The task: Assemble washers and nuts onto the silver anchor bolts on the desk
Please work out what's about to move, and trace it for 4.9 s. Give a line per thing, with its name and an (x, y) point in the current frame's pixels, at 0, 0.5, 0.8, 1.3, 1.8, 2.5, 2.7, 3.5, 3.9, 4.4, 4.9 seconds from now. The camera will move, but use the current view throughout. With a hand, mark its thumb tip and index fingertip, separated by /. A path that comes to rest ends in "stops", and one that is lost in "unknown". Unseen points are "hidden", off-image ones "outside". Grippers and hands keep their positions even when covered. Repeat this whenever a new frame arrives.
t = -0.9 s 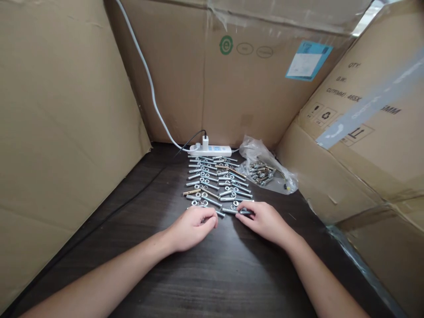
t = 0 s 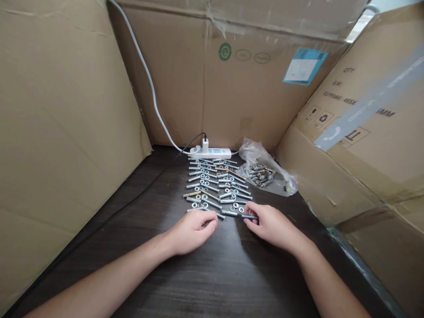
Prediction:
left hand: (216, 223)/(210, 234) (216, 224)/(211, 235) (216, 225)/(210, 236) (216, 226)/(211, 236) (214, 228)/(218, 226) (211, 235)/(217, 232) (210, 236)/(217, 233) (218, 227)/(225, 227) (219, 220)/(230, 228) (215, 217)/(226, 223) (216, 218)/(229, 223)
right hand: (249, 221)/(247, 218) (245, 218)/(245, 217) (243, 216)/(244, 215) (244, 213)/(242, 212) (240, 214)/(238, 216) (251, 212)/(250, 214) (251, 212)/(249, 212) (218, 238)/(215, 237) (216, 240)/(213, 239) (215, 243)/(212, 239) (223, 237)/(218, 239)

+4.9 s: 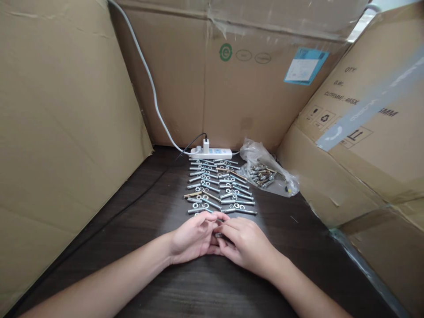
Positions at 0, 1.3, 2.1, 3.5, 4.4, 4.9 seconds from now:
silver hex nut: (218, 235) hidden (240, 217) (237, 221) stops
left hand: (217, 218)/(230, 223) (224, 230)/(226, 230) (226, 235)/(226, 232) stops
right hand: (224, 238)/(219, 240) (242, 216)/(238, 217) (243, 219)/(238, 215) (243, 217)/(240, 219) (246, 219)/(242, 222) (242, 228)/(231, 227)

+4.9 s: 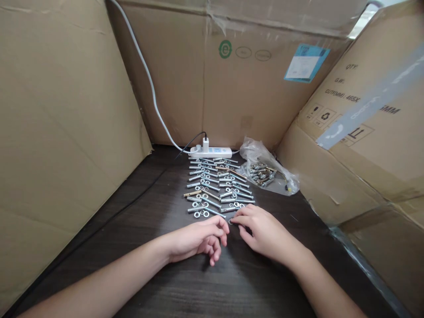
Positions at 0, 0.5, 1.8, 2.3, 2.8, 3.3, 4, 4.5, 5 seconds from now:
silver anchor bolt with nut: hidden hidden hidden hidden hidden (276, 190) (259, 196) (229, 221) (229, 220)
left hand: (225, 234)/(227, 234) (225, 235)/(227, 234) (226, 236)/(227, 237) (226, 239)/(226, 238) (225, 238)/(226, 239) (226, 239)/(226, 240) (226, 228)/(225, 224) (226, 222)/(222, 217) (226, 219)/(221, 219)
right hand: (242, 227)/(231, 226) (245, 220)/(234, 217) (244, 212)/(238, 212) (265, 193)/(263, 186) (267, 193)/(266, 187) (273, 190)/(274, 188) (254, 198)/(252, 194) (227, 225)/(220, 219) (226, 223)/(223, 221)

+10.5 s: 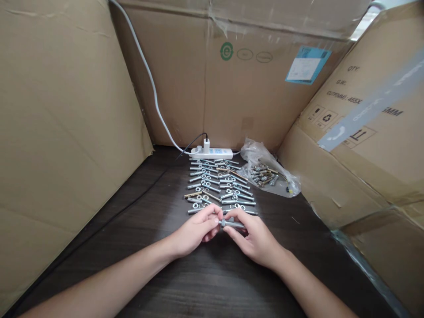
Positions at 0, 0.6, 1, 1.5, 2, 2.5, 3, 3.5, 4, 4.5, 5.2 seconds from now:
left hand: (223, 218)/(221, 222) (226, 229)/(223, 236) (223, 219)/(222, 224) (224, 219)/(216, 236) (224, 222)/(223, 224) (223, 219)/(219, 235) (224, 224)/(224, 225) (223, 220)/(216, 235) (223, 224)/(225, 224) (224, 224)/(221, 236) (222, 223)/(222, 233)
right hand: (227, 229)/(224, 222) (228, 229)/(225, 225) (230, 231)/(227, 225) (230, 233)/(227, 228) (230, 232)/(226, 226) (230, 232)/(226, 227) (231, 234)/(227, 230) stops

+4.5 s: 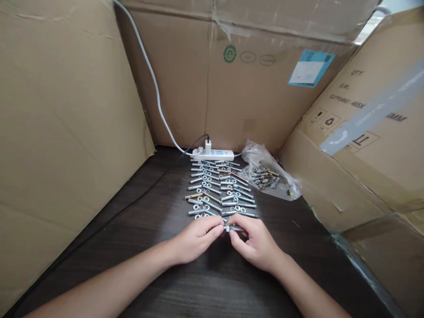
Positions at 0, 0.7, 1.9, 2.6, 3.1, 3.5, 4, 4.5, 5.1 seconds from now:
silver anchor bolt with nut: (234, 229) (233, 229) (247, 221) (243, 219) (245, 217) stops
left hand: (224, 226)/(221, 238) (223, 225)/(222, 235) (233, 221)/(241, 222) (232, 218)/(231, 224) (230, 216)/(237, 217) (232, 216)/(236, 218) (230, 216)/(239, 212) (232, 214)/(233, 218) (231, 213)/(234, 216)
right hand: (232, 234)/(228, 234) (230, 234)/(227, 233) (243, 225)/(240, 225) (241, 224)/(238, 224) (241, 220)/(237, 219) stops

